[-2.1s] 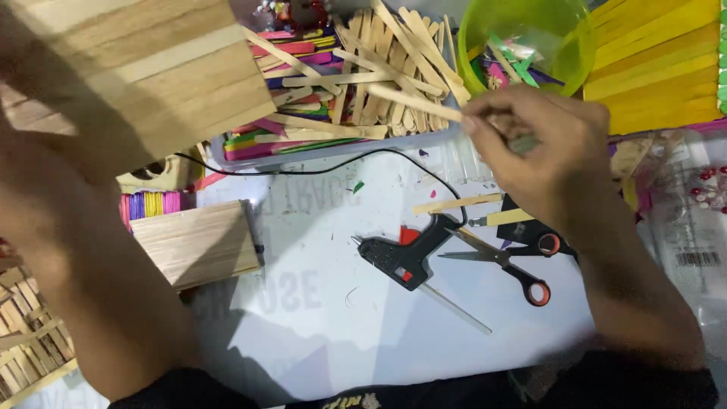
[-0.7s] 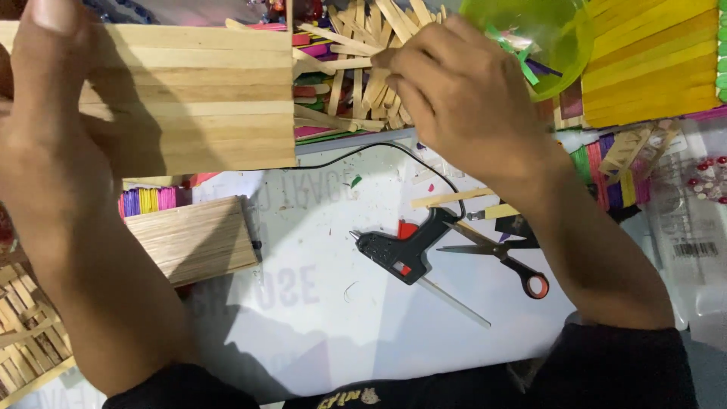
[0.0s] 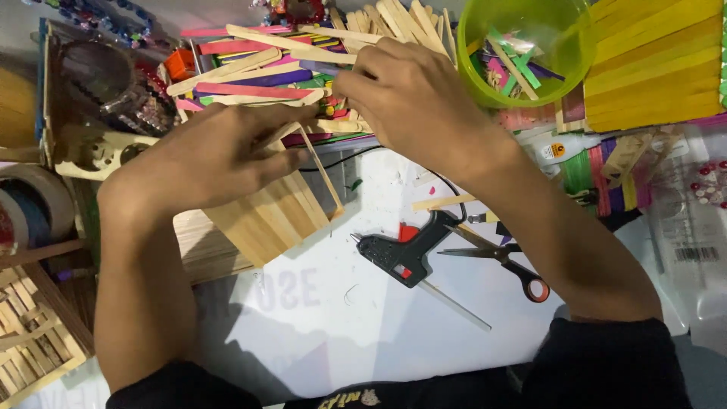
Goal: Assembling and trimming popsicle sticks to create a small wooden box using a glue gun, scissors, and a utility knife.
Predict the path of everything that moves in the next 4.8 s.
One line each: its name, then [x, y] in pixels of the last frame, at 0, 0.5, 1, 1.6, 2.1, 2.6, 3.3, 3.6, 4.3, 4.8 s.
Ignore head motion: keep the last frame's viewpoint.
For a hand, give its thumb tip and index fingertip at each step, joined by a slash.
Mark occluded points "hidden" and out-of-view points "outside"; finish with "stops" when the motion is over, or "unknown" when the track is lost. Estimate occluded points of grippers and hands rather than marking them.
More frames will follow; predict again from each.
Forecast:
wooden popsicle-stick box: [270, 199] [286, 192] [408, 154] [417, 163] [414, 174] [419, 173] [419, 177] [421, 174] [412, 165] [416, 168]
plain wooden popsicle stick: hidden [417, 36] [417, 130] [419, 144] [413, 142] [416, 145] [420, 148] [420, 141] [413, 140] [414, 143]
left hand: [305, 160]/[317, 112] [300, 137]/[317, 75] [393, 144]/[376, 56] [392, 137]/[386, 61] [380, 124]/[379, 74] [389, 133]/[386, 79] [405, 144]/[398, 117] [393, 136]/[382, 107] [387, 136]/[371, 113] [392, 140]/[377, 111]
right hand: [348, 88]/[348, 92] outside/[480, 15] [485, 134]/[496, 126] [478, 138]/[488, 129] [474, 149]/[482, 140] [476, 149]/[484, 142] [471, 153]/[479, 142] [504, 138]/[510, 129] [465, 161]/[495, 122] [479, 147]/[494, 128]

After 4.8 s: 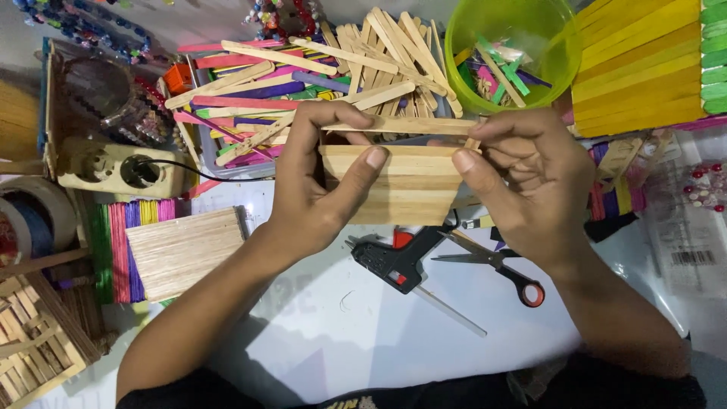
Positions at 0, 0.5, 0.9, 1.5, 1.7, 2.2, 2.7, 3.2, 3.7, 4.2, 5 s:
wooden popsicle-stick box: [400, 176] [402, 176] [405, 177] [408, 182] [421, 180] [428, 180] [428, 182] [353, 146] [395, 170] [407, 176] [408, 166]
plain wooden popsicle stick: [398, 151] [400, 149] [403, 151] [409, 163] [426, 153] [422, 136] [429, 130] hidden hidden hidden hidden
left hand: [375, 149]/[360, 121] [375, 143]/[358, 79] [378, 151]/[373, 92] [404, 183]/[383, 118] [455, 224]/[435, 172] [435, 200]/[438, 137] [438, 238]/[431, 133] [256, 176]/[398, 106] [313, 180]/[426, 132] [335, 181]/[434, 147] [333, 149]/[436, 124]
right hand: [462, 154]/[476, 136] [465, 150]/[480, 129] [466, 153]/[484, 133] [465, 161]/[481, 140] [467, 157]/[485, 134] [480, 140]/[494, 119] [492, 135]/[492, 101] [530, 136]/[542, 97] [466, 169]/[518, 100] [457, 168]/[489, 100] [480, 138]/[483, 96]

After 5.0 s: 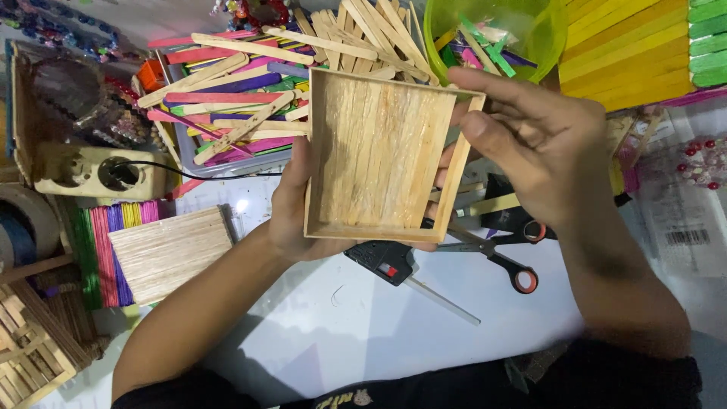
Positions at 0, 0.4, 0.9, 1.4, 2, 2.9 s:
wooden popsicle-stick box: [386, 157] [382, 155] [386, 157] [390, 176] [391, 184] [394, 176]
left hand: [302, 143]/[415, 112] [299, 139]/[417, 119] [307, 146]/[412, 118] [316, 187]/[391, 171] [320, 213]/[417, 164] [322, 187]/[395, 176]
right hand: [459, 124]/[461, 80] [459, 124]/[455, 80] [461, 127]/[455, 83] [441, 153]/[469, 86] [465, 145]/[469, 111] [451, 138]/[465, 105]

